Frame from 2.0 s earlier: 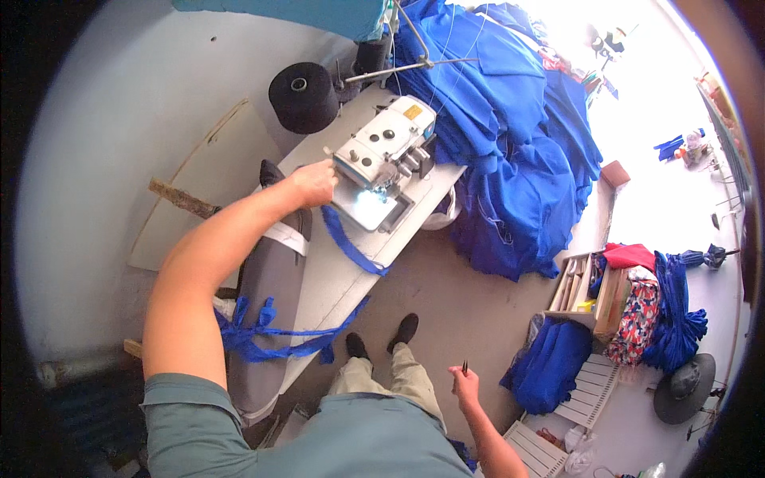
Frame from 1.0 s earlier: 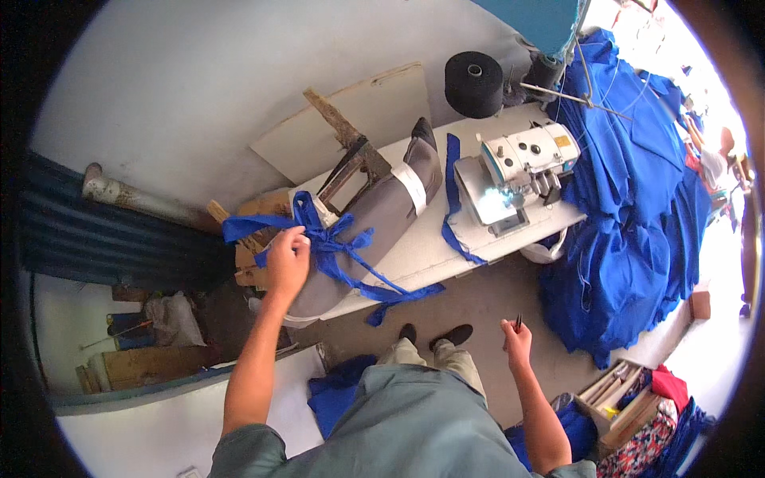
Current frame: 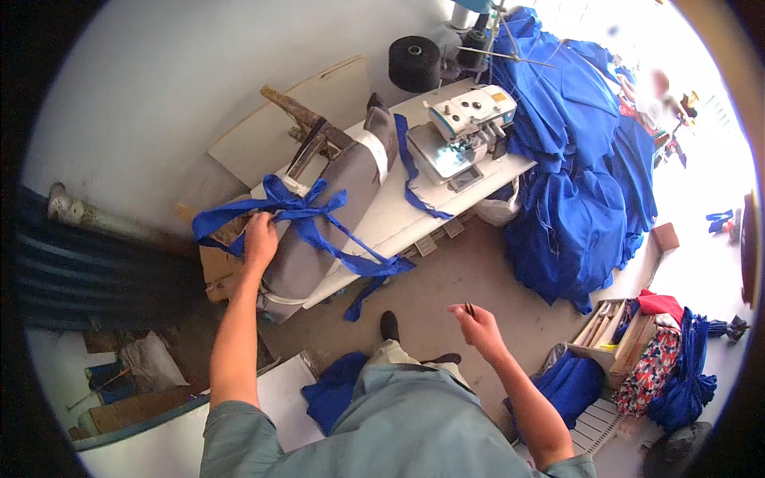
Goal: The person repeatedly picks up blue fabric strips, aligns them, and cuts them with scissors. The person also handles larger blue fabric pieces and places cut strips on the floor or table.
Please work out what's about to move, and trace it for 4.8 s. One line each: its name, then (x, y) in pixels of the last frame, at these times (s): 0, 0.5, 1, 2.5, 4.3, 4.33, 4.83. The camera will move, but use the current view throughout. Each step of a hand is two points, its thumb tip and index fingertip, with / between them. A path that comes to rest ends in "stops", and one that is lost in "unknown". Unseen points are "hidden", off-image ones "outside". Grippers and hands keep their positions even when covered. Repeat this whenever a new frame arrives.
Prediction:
long knotted blue fabric strip: (293, 212) (433, 302) (551, 305) (624, 336) (599, 356) (600, 353) (611, 367)
red-handled thread snips: (470, 311) (579, 344) (650, 384) (665, 387) (646, 371) stops
left hand: (271, 222)/(271, 216) (559, 346)/(564, 335) (515, 293)/(520, 283) (602, 300)/(605, 296) (644, 342)/(636, 337) (643, 343)/(635, 339) (634, 362)/(629, 360)
right hand: (459, 310)/(452, 310) (577, 339)/(559, 333) (649, 374)/(641, 380) (659, 374)/(659, 375) (647, 358)/(639, 357) (645, 357)/(636, 358) (651, 365)/(635, 375)

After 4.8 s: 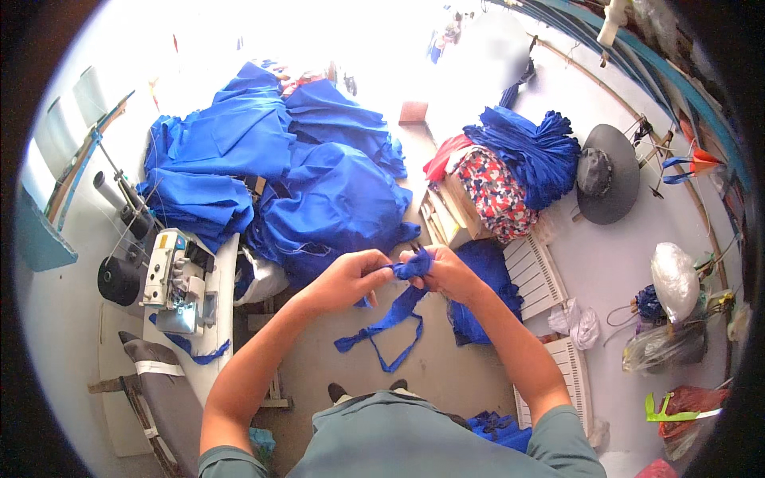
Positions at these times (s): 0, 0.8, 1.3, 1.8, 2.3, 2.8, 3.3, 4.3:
long knotted blue fabric strip: (406, 284) (392, 297) (394, 305) (360, 331) (356, 318) (365, 317) (363, 318) (359, 306)
red-handled thread snips: (415, 262) (421, 265) (425, 277) (409, 302) (393, 325) (386, 318) (384, 316) (375, 309)
left hand: (389, 275)/(392, 275) (380, 278)/(392, 287) (382, 291)/(394, 305) (357, 311)/(367, 322) (356, 306)/(364, 315) (362, 306)/(370, 317) (362, 304)/(368, 316) (354, 304)/(362, 314)
right hand: (406, 253)/(410, 275) (409, 260)/(405, 282) (411, 273)/(412, 294) (732, 296)/(724, 284) (399, 319)/(383, 337) (392, 312)/(381, 332) (392, 308)/(381, 329) (381, 302)/(375, 327)

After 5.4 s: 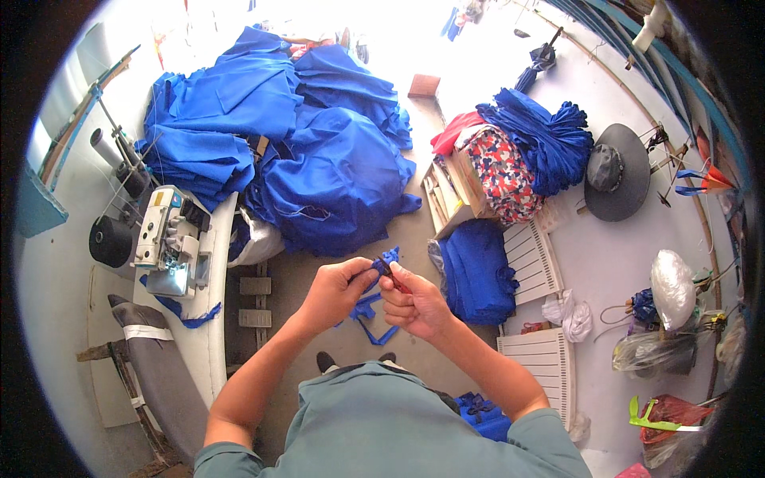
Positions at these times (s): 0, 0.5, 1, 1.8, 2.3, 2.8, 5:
long knotted blue fabric strip: (375, 272) (374, 268) (376, 268) (346, 243) (366, 256) (360, 242) (370, 257)
red-handled thread snips: (392, 278) (389, 279) (387, 275) (425, 233) (393, 231) (389, 231) (554, 250)
left hand: (373, 277)/(373, 274) (366, 275)/(369, 266) (365, 276)/(370, 266) (342, 241)/(344, 240) (355, 245)/(357, 244) (359, 210)/(364, 205) (140, 230)/(132, 224)
right hand: (398, 263)/(391, 286) (395, 265)/(390, 289) (396, 267)/(389, 290) (430, 233)/(417, 258) (376, 238)/(376, 240) (362, 240)/(366, 228) (544, 252)/(541, 253)

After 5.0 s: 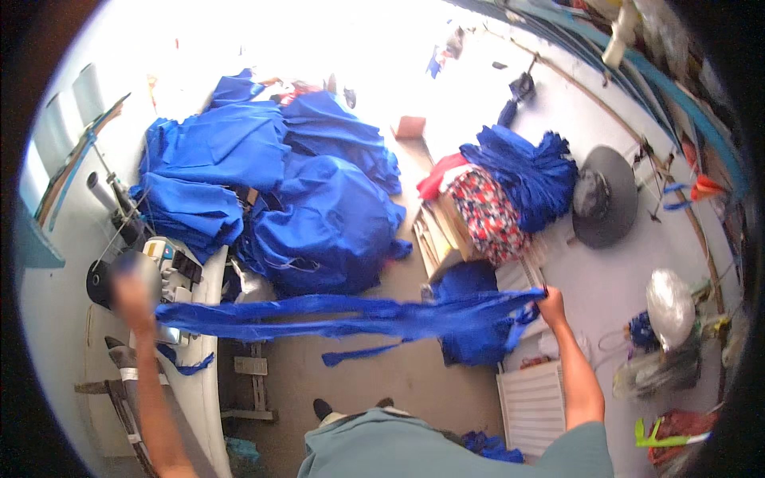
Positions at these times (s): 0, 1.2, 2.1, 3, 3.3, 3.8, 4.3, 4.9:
long knotted blue fabric strip: (353, 315) (366, 281) (343, 263) (379, 314) (364, 287) (352, 287) (353, 291) (358, 289)
red-handled thread snips: (545, 292) hidden hidden (389, 279) (412, 282) (356, 334) (357, 334) (361, 325)
left hand: (138, 278)/(131, 272) (344, 253)/(344, 244) (265, 232)/(273, 230) (356, 313)/(375, 283) (352, 300)/(362, 299) (348, 290)/(349, 296) (343, 297)/(349, 294) (348, 309)/(351, 301)
right hand: (535, 295)/(532, 296) (390, 278)/(400, 270) (396, 292)/(398, 283) (377, 292)/(373, 298) (414, 261)/(388, 268) (364, 320)/(350, 346) (366, 319)/(349, 340) (368, 309)/(352, 332)

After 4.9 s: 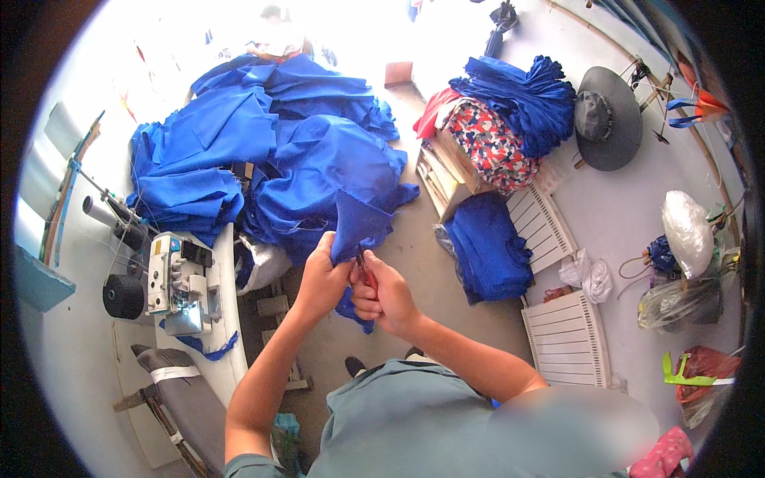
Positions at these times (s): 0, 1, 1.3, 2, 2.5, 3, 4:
long knotted blue fabric strip: (356, 233) (331, 240) (333, 246) (335, 255) (323, 263) (325, 268) (307, 282)
red-handled thread snips: (365, 270) (369, 268) (369, 273) (379, 279) (389, 285) (372, 286) (373, 300)
left hand: (349, 256)/(351, 247) (347, 247)/(346, 239) (353, 255)/(349, 229) (355, 270)/(351, 264) (346, 268)/(339, 257) (332, 283)/(336, 265) (330, 298)/(330, 276)
right hand: (370, 252)/(357, 279) (374, 249)/(362, 279) (373, 251)/(360, 282) (382, 255)/(378, 289) (393, 262)/(383, 304) (375, 265)/(378, 305) (365, 277)/(369, 323)

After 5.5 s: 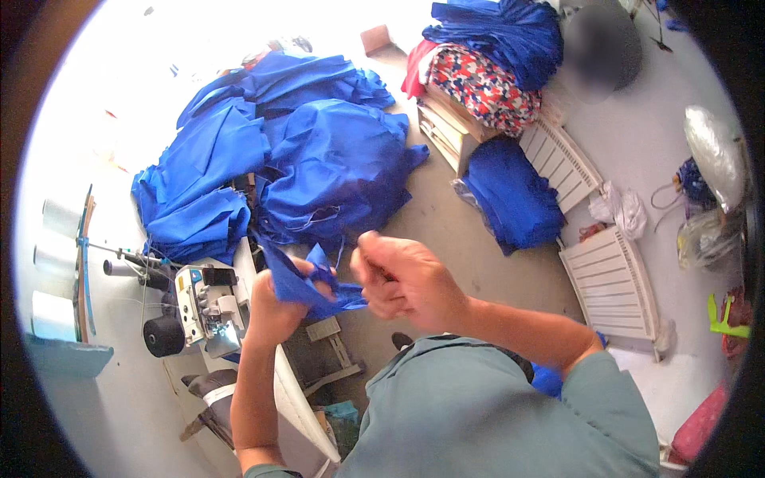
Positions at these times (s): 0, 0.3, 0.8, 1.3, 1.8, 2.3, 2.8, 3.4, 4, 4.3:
long knotted blue fabric strip: (306, 284) (302, 249) (329, 236) (343, 245) (324, 286) (248, 161) (275, 170) (299, 208) (270, 191) (237, 201)
red-handled thread snips: hidden hidden (378, 227) (381, 205) (408, 152) (340, 106) (305, 140) (310, 161) hidden hidden
left hand: (324, 289)/(320, 278) (317, 251)/(322, 250) (334, 244)/(336, 251) (348, 262)/(359, 257) (228, 224)/(242, 221) (246, 175)/(264, 175) (272, 160)/(289, 169) (273, 169)/(281, 174) (158, 90)/(161, 102) (72, 157)/(74, 173)
right hand: (367, 241)/(377, 281) (359, 242)/(361, 248) (339, 239)/(348, 235) (347, 218)/(351, 224) (385, 160)/(382, 173) (320, 112)/(320, 138) (282, 147)/(295, 166) (286, 184)/(289, 174) (297, 245)/(302, 237) (387, 242)/(395, 241)

